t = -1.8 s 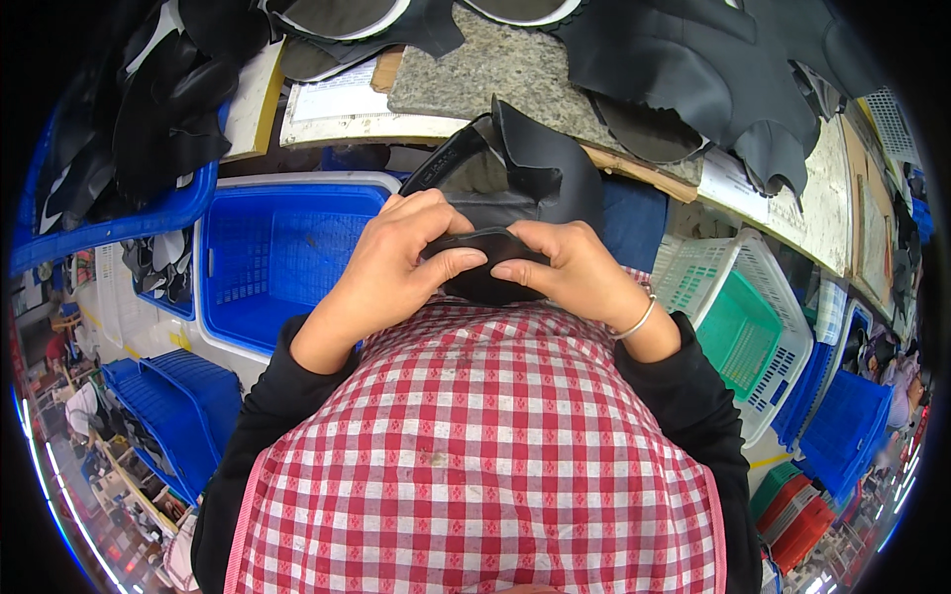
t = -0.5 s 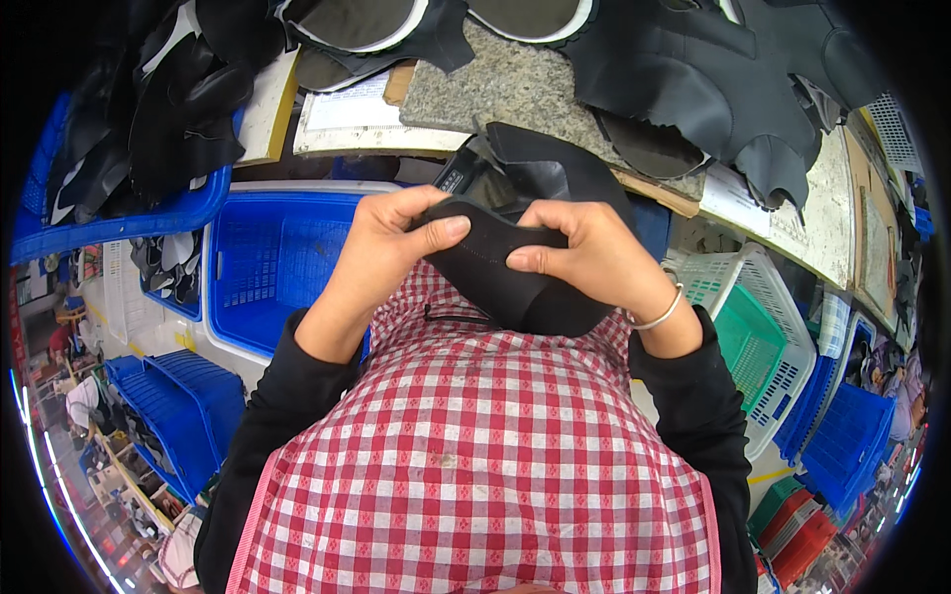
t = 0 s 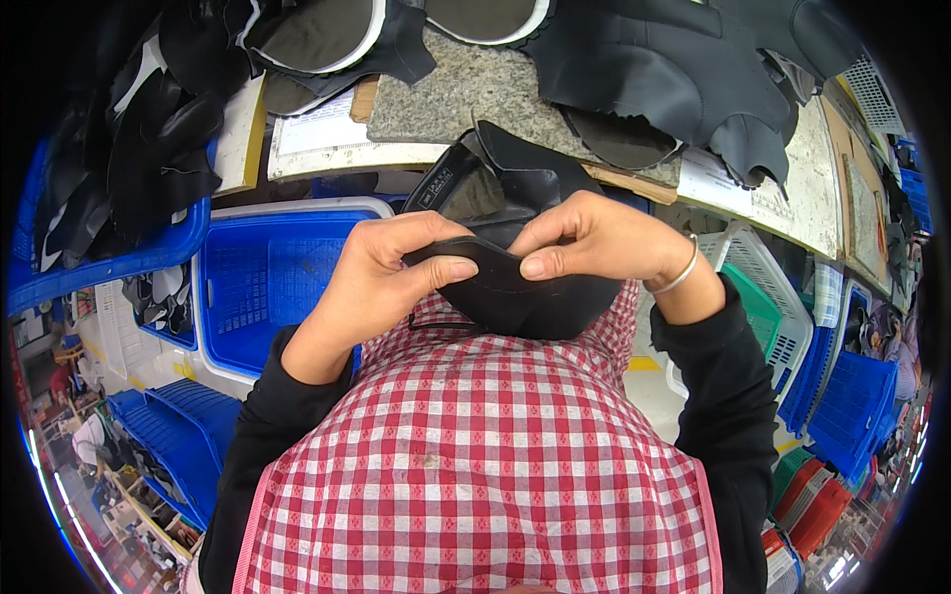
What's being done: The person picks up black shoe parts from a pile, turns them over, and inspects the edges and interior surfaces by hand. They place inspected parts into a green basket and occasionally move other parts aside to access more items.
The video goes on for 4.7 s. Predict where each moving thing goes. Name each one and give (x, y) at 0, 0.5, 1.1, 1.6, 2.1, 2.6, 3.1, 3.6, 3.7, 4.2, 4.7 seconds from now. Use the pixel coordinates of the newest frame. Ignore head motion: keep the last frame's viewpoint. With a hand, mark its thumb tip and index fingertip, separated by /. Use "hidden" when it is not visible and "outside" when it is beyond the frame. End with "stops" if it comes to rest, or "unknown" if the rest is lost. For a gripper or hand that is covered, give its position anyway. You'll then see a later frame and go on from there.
black leather shoe upper: (517, 245) (529, 256) (529, 259) (527, 246) (524, 253) (510, 255) (392, 285) (447, 246) (462, 249) (492, 242) (497, 204)
left hand: (471, 272)/(473, 249) (494, 267)/(489, 252) (509, 264)/(505, 256) (498, 253)/(495, 246) (476, 243)/(469, 238) (478, 228)/(471, 219) (325, 86)/(343, 122) (487, 210)/(479, 198) (487, 212)/(472, 210) (385, 283)/(405, 291) (538, 276)/(560, 215)
right hand: (521, 276)/(508, 267) (522, 255)/(518, 253) (529, 252)/(527, 253) (529, 280)/(542, 257) (555, 277)/(574, 269) (520, 260)/(559, 249) (481, 175)/(458, 103) (548, 232)/(550, 203) (536, 261)/(536, 233) (578, 251)/(577, 224) (581, 270)/(581, 227)

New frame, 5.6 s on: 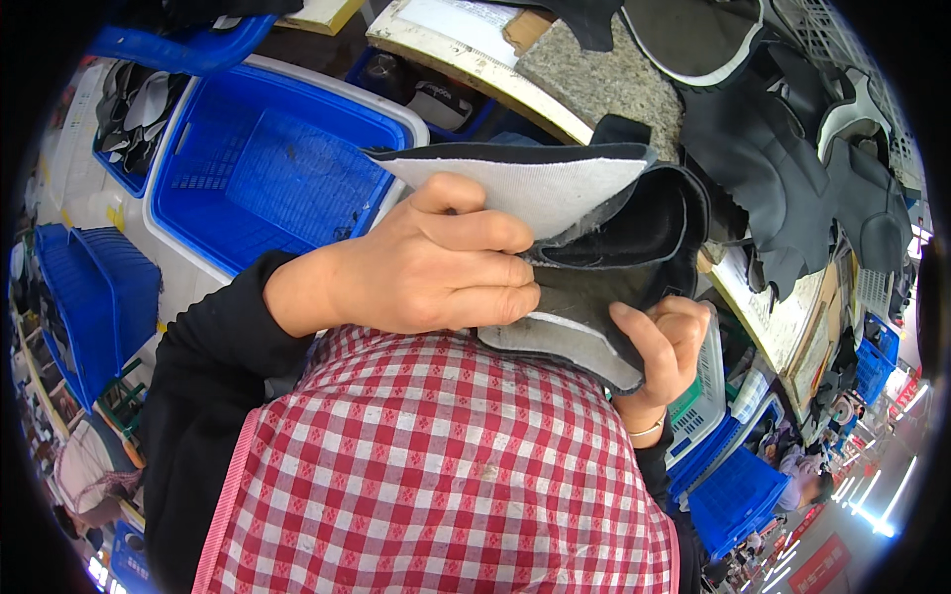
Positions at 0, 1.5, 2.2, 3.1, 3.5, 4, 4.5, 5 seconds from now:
black leather shoe upper: (572, 252) (627, 275) (602, 271) (547, 229) (547, 250) (553, 252) (551, 256) (547, 258)
left hand: (504, 310)/(522, 295) (581, 252)/(627, 246) (591, 257)/(579, 241) (515, 277)/(544, 273) (565, 221)/(579, 200) (561, 218)/(571, 213) (556, 221)/(566, 220) (557, 234)/(565, 226)
right hand: (601, 343)/(615, 315) (668, 261)/(688, 227) (684, 271)/(682, 258) (576, 253)/(570, 233) (579, 263)/(596, 252) (590, 256)/(607, 243) (586, 250)/(610, 233) (581, 250)/(607, 233)

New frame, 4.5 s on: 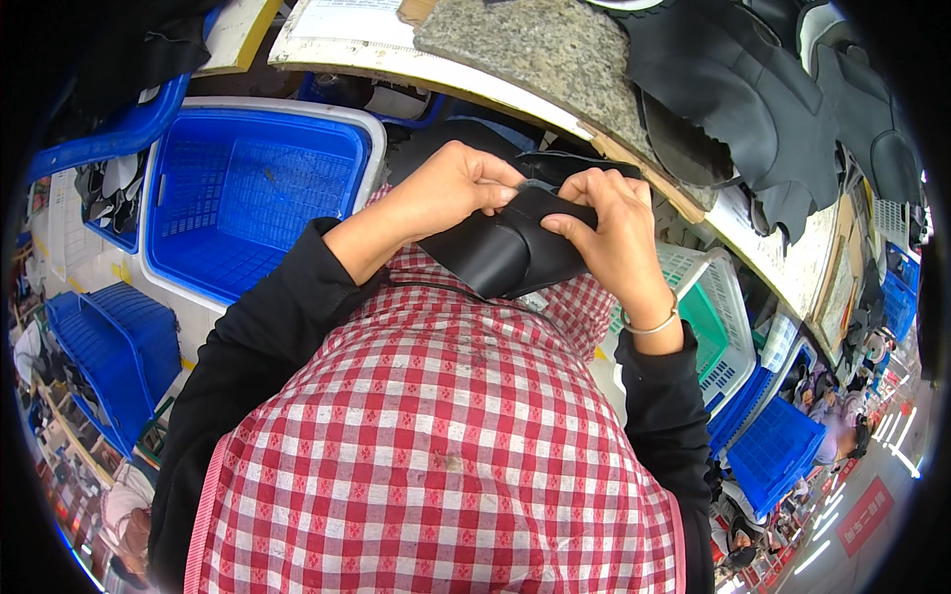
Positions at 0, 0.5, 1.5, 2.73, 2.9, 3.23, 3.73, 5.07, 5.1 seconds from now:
black leather shoe upper: (513, 235) (509, 237) (522, 237) (534, 249) (534, 251) (541, 250) (525, 246) stops
left hand: (512, 196)/(525, 192) (515, 210)/(525, 198) (512, 226)/(520, 209) (518, 256)/(525, 220) (521, 252)/(523, 222) (532, 246)/(531, 232) (536, 243)/(551, 218) (555, 233)/(549, 221) (556, 232)/(547, 221)
right hand: (550, 222)/(571, 198) (545, 222)/(570, 199) (566, 238)/(591, 219) (597, 223)/(596, 187) (600, 231)/(605, 225) (611, 237)/(615, 236) (587, 251)/(621, 221) (585, 233)/(604, 240) (587, 234)/(607, 242)

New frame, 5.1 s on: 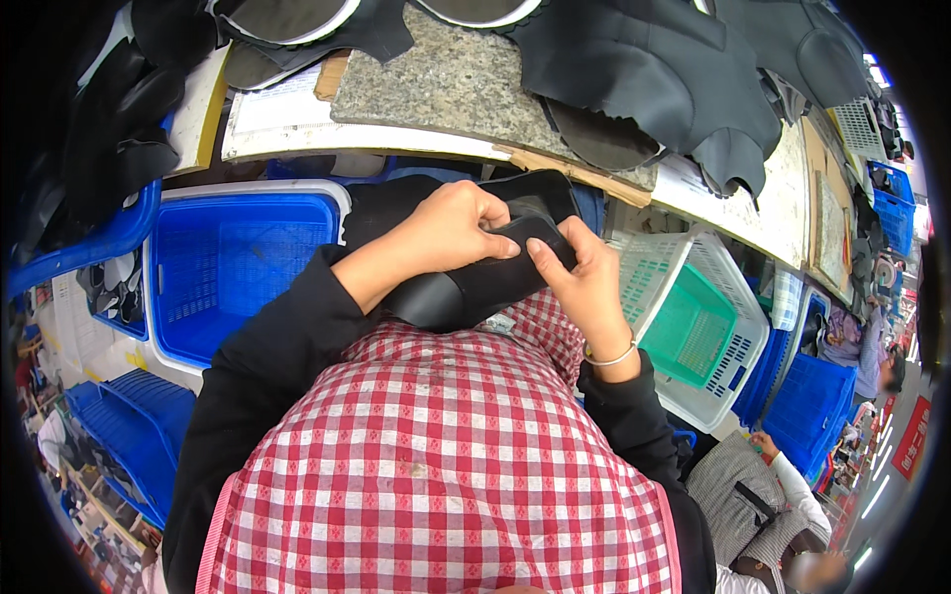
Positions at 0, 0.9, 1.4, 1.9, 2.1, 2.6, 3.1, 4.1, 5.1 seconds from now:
black leather shoe upper: (475, 270) (483, 268) (511, 267) (502, 263) (503, 259) (516, 257) (521, 254) stops
left hand: (504, 253)/(494, 244) (464, 275)/(473, 249) (471, 257)/(468, 241) (462, 249)/(456, 237) (462, 245)/(456, 232) (475, 250)/(472, 230) (493, 241)/(495, 222) stops
right hand: (532, 247)/(555, 249) (531, 262)/(535, 245) (533, 252)/(562, 237) (526, 246)/(547, 235) (525, 242)/(549, 233) (535, 241)/(554, 229) (543, 240)/(559, 227) (580, 256)/(589, 236) (575, 247)/(583, 226)

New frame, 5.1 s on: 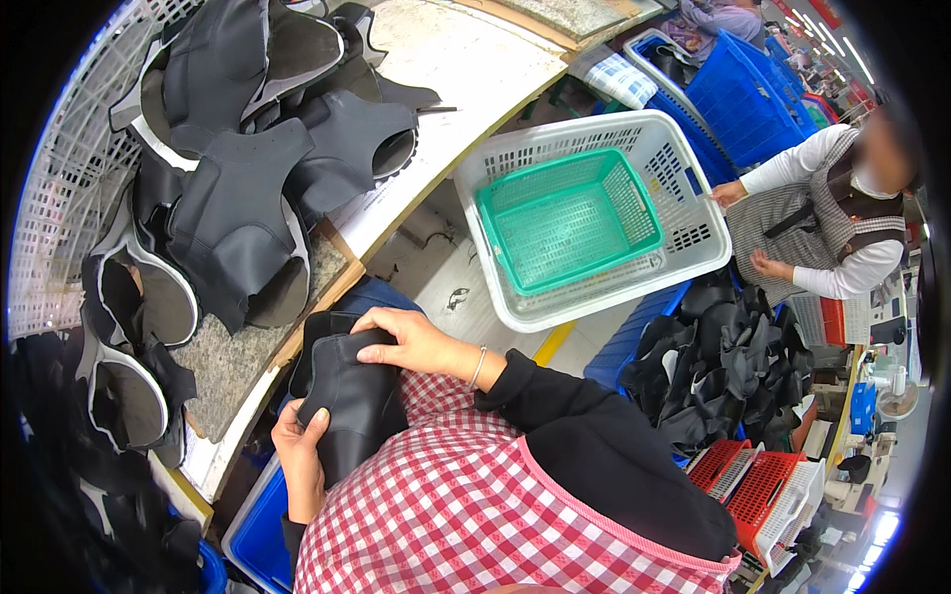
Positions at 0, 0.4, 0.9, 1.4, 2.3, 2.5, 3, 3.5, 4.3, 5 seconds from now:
black leather shoe upper: (349, 392) (346, 393) (333, 394) (158, 482) (185, 433) (187, 436) (186, 436) (187, 442) (181, 423) (179, 429)
left hand: (326, 411)/(318, 402) (323, 416)/(314, 405) (300, 422)/(287, 416) (147, 535)/(137, 521) (197, 447)/(183, 442) (197, 446)/(184, 442) (193, 454)/(179, 457) (190, 456)/(177, 457) (184, 436)/(178, 433) (185, 438)/(180, 434)
right hand: (364, 355)/(359, 331) (493, 295)/(511, 283) (486, 94)/(504, 74) (429, 137)/(447, 111) (432, 108)/(441, 97) (451, 62)/(463, 67) (465, 12)/(486, 5) (446, 58)/(467, 40) (492, 193)/(512, 165) (492, 349)/(496, 348)

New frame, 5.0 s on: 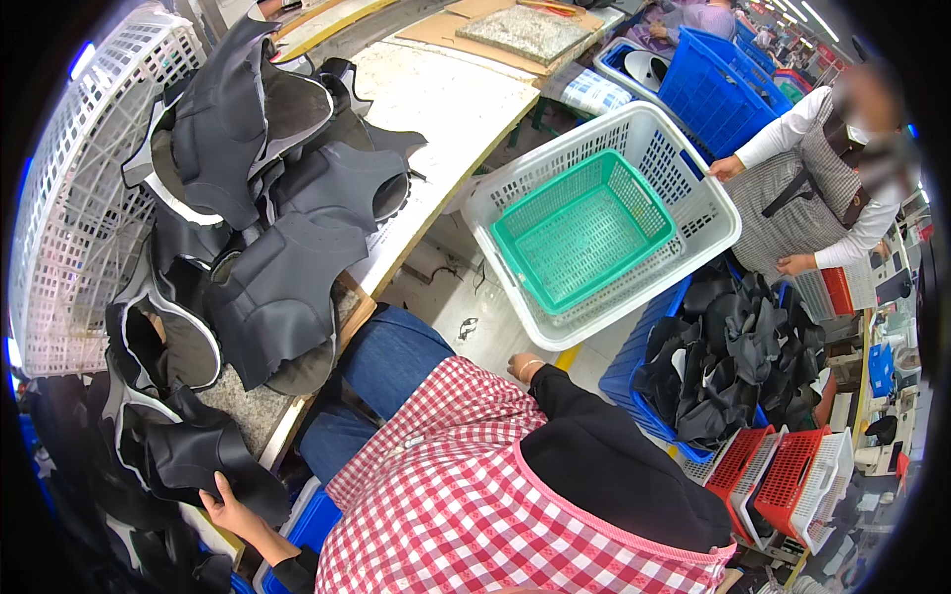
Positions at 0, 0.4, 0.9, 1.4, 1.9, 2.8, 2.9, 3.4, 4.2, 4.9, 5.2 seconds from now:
black leather shoe upper: (208, 466) (208, 467) (209, 466) (209, 465) (209, 466) (209, 466) (209, 466) (210, 466) (210, 464) (228, 469) (221, 464)
left hand: (215, 474)/(209, 471) (215, 475)/(209, 474) (215, 475)/(209, 473) (216, 473)/(208, 474) (217, 473)/(210, 473) (219, 474)/(212, 474) (219, 474)/(212, 474) (219, 473)/(213, 475) (220, 473)/(214, 476) (246, 488)/(229, 485) (235, 483)/(227, 483)
right hand: (506, 371)/(510, 370) (491, 387)/(493, 383) (498, 386)/(502, 384) (497, 384)/(500, 382) (497, 387)/(500, 384) (499, 388)/(502, 385) (499, 388)/(502, 385) (499, 387)/(502, 384) (487, 377)/(493, 376) (421, 228)/(453, 216) (408, 239)/(442, 225)

